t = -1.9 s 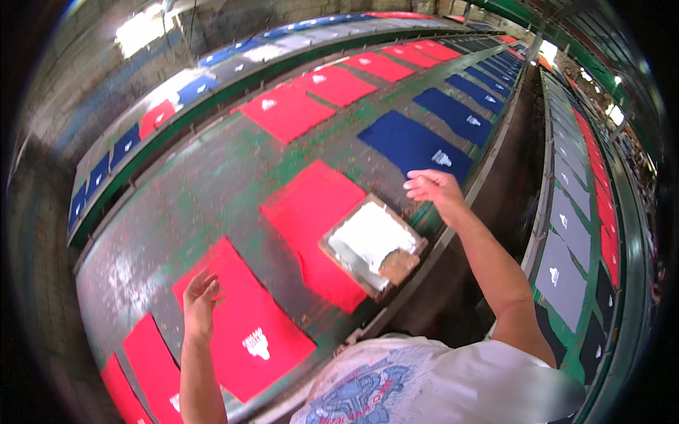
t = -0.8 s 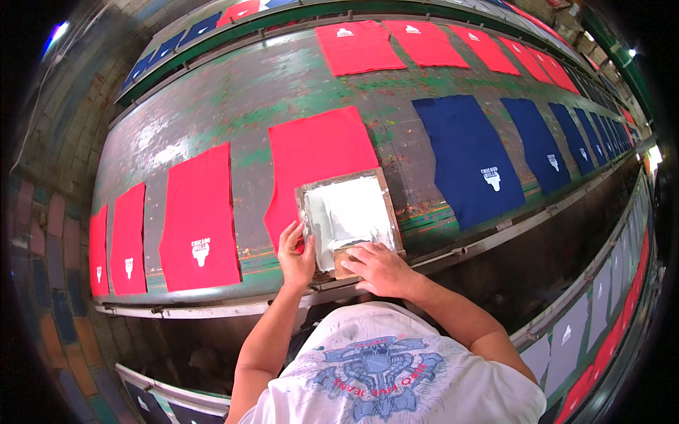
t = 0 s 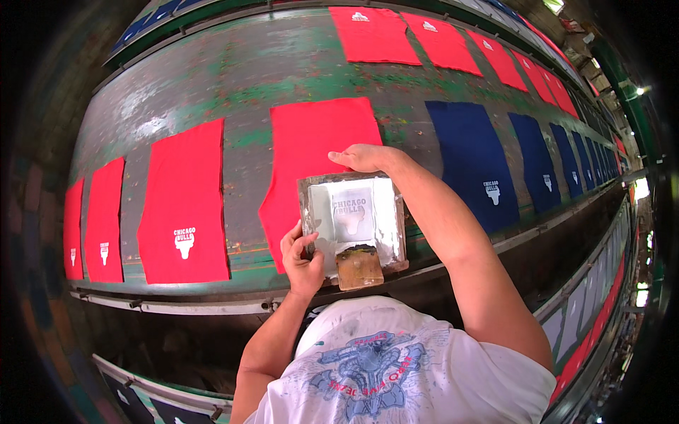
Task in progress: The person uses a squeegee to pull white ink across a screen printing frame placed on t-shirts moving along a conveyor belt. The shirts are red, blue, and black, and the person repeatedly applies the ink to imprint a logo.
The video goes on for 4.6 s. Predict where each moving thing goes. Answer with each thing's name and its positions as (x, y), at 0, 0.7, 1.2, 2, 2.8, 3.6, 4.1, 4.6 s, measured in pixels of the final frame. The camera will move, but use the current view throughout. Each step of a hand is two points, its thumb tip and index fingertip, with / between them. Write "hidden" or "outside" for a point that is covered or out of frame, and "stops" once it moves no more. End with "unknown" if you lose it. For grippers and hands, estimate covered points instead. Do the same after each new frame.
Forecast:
wooden screen printing frame: (352, 226) (397, 197) (500, 197) (508, 198) (500, 199) stops
wooden squeegee: (359, 268) (359, 268) (359, 268) (359, 268) (489, 232) (468, 181) (468, 231) (537, 213)
left hand: (315, 251)/(316, 235) (321, 234)/(314, 214) (459, 216)/(466, 203) (458, 218)/(461, 211) (461, 219)/(463, 214) (455, 222)/(458, 220) stops
right hand: (327, 156)/(341, 164) (437, 224)/(423, 210) (512, 216)/(504, 208) (513, 222)/(517, 208) (511, 232)/(504, 225) (494, 183)/(486, 176) (502, 229)/(494, 222) (496, 177)/(492, 158)

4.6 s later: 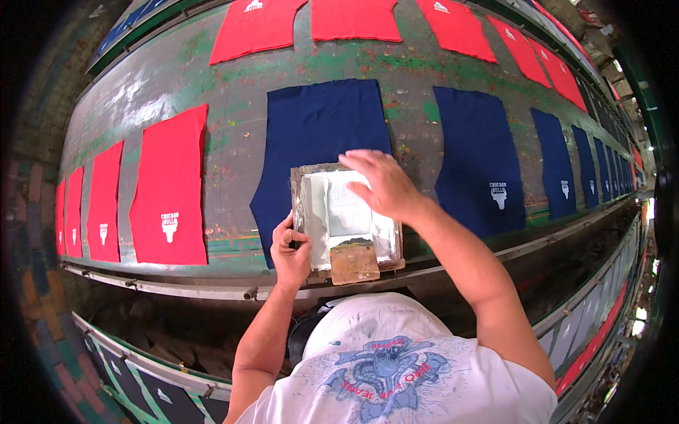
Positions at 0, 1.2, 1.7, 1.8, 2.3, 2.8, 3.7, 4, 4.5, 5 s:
wooden screen printing frame: (347, 220) (371, 193) (490, 198) (491, 199) (487, 202) (484, 200) (482, 200) (481, 200) stops
wooden squeegee: (354, 263) (354, 263) (354, 263) (354, 263) (354, 263) (483, 228) (497, 207) (497, 175) (504, 223) (520, 237)
left hand: (306, 242)/(305, 241) (313, 224)/(307, 221) (461, 220)/(471, 211) (464, 219)/(473, 211) (459, 218)/(462, 215) (458, 219)/(461, 217) (456, 217)/(458, 217) (454, 217)/(457, 217) stops
right hand: (349, 188)/(345, 159) (436, 233)/(426, 210) (519, 223)/(515, 210) (519, 223)/(515, 211) (514, 227)/(512, 214) (508, 239)/(503, 230) (503, 215)/(496, 206) (502, 180)/(492, 171) (499, 234)/(491, 224) (505, 219)/(502, 203)

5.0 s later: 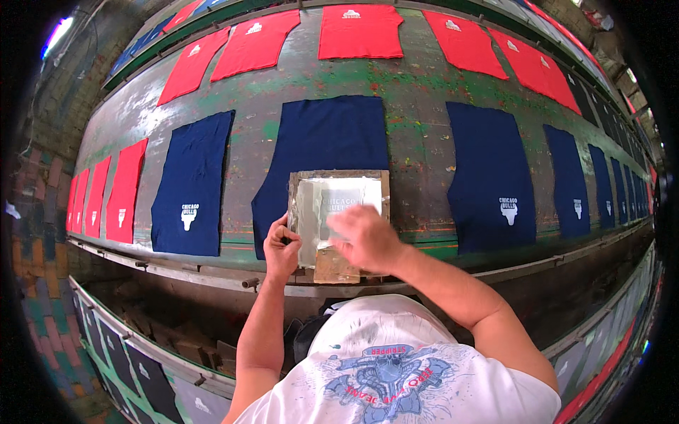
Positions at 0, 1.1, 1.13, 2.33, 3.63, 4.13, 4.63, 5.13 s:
wooden screen printing frame: (338, 223) (348, 225) (347, 223) (503, 216) stops
wooden squeegee: (336, 266) (336, 266) (336, 266) (336, 266) (505, 243) (507, 252) (494, 206) (498, 204)
left hand: (298, 241)/(297, 240) (305, 249)/(301, 250) (302, 247)/(298, 247) (476, 235)/(483, 231) (470, 232)/(472, 232) (469, 233)/(471, 208) (471, 227)/(471, 209) (472, 227)/(471, 210)
right hand: (333, 244)/(333, 224) (344, 136)/(348, 138) (354, 136)/(357, 134) (532, 242)/(531, 228) (521, 248)/(514, 239) (519, 259)/(513, 250) (512, 214)/(504, 205) (516, 202)/(506, 201)

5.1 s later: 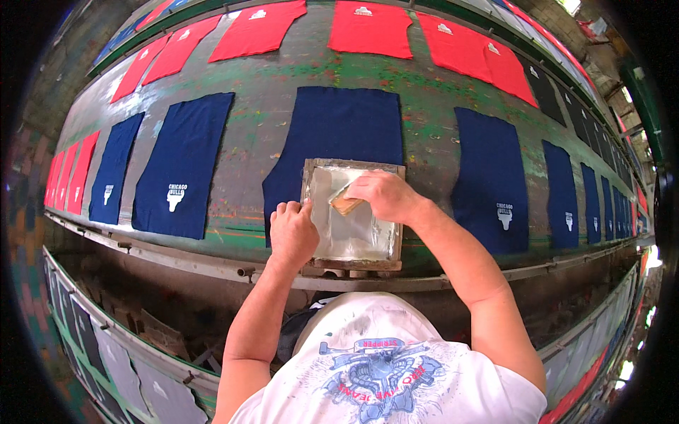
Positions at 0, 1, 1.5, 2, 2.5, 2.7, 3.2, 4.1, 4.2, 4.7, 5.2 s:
wooden screen printing frame: (351, 213) (350, 215) (353, 215) (355, 218) (387, 187) (393, 188) (399, 203) stops
wooden squeegee: (348, 198) (346, 259) (355, 257) (355, 257) (355, 257) (355, 257) (355, 257) (397, 241) (397, 238) (402, 244) (401, 209)
left hand: (305, 221)/(308, 202) (305, 230)/(305, 204) (308, 234)/(309, 211) (307, 236)/(306, 223) (320, 214)/(318, 201) (335, 212)/(336, 200) (360, 221)/(363, 215) (360, 222)/(359, 217) (360, 221)/(361, 214) (368, 219)/(367, 195) (361, 215)/(366, 196)
right hand: (367, 196)/(349, 194) (347, 277)/(344, 253) (337, 156)/(353, 166) (346, 132)/(358, 147) (436, 245)/(438, 219) (431, 247)/(435, 223) (431, 246)/(443, 225) (404, 260)/(400, 247) (406, 254)/(399, 242) (415, 252)/(402, 241) (413, 220)/(400, 208)

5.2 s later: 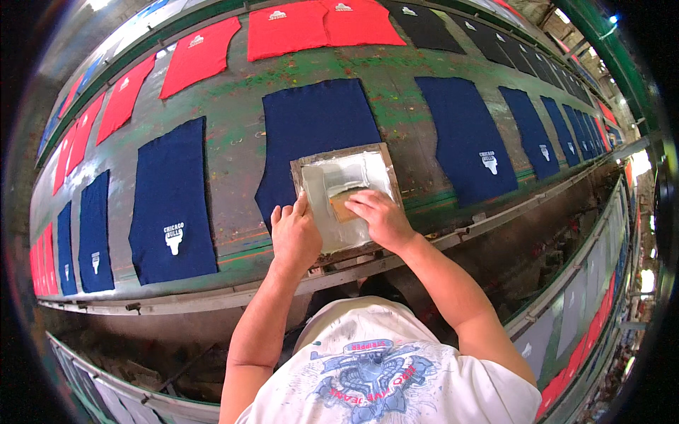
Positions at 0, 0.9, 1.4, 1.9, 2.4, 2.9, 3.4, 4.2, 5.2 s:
wooden screen printing frame: (348, 202) (343, 202) (343, 206) (351, 206) (343, 196) (446, 156) (482, 167) (474, 173) (488, 171)
wooden squeegee: (349, 204) (354, 223) (365, 240) (365, 240) (365, 240) (365, 240) (365, 240) (365, 240) (476, 148)
left hand: (307, 226)/(305, 202) (299, 225)/(298, 205) (302, 226)/(294, 207) (311, 233)/(305, 224) (302, 224)/(294, 218) (410, 193)/(413, 181) (462, 190)/(466, 183) (456, 195)/(459, 190) (465, 188)/(462, 173)
right hand: (367, 212)/(348, 203) (362, 233)/(346, 225) (350, 198)/(345, 176) (322, 145)/(342, 158) (410, 171)/(408, 153) (497, 182)/(481, 171) (514, 185)/(506, 177) (513, 194)/(515, 178) (488, 151)/(478, 145)

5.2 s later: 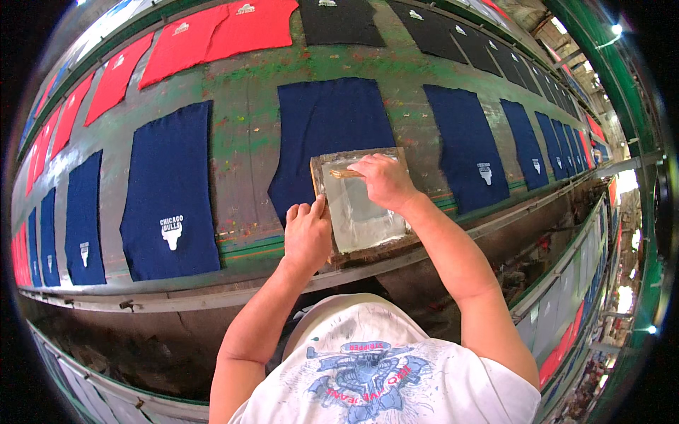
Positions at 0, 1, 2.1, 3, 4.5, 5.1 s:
wooden screen printing frame: (364, 204) (356, 203) (360, 204) (363, 204) (477, 180) (469, 182)
wooden squeegee: (349, 173) (336, 188) (361, 239) (353, 249) stops
left hand: (321, 227)/(323, 207) (313, 227)/(312, 210) (321, 225)/(314, 207) (324, 232)/(322, 218) (460, 199)/(463, 194) (453, 200)/(454, 196)
right hand: (365, 178)/(352, 169) (370, 193)/(355, 184) (382, 245)/(368, 235) (334, 138)/(347, 153) (502, 196)/(498, 188) (504, 203)/(508, 188)

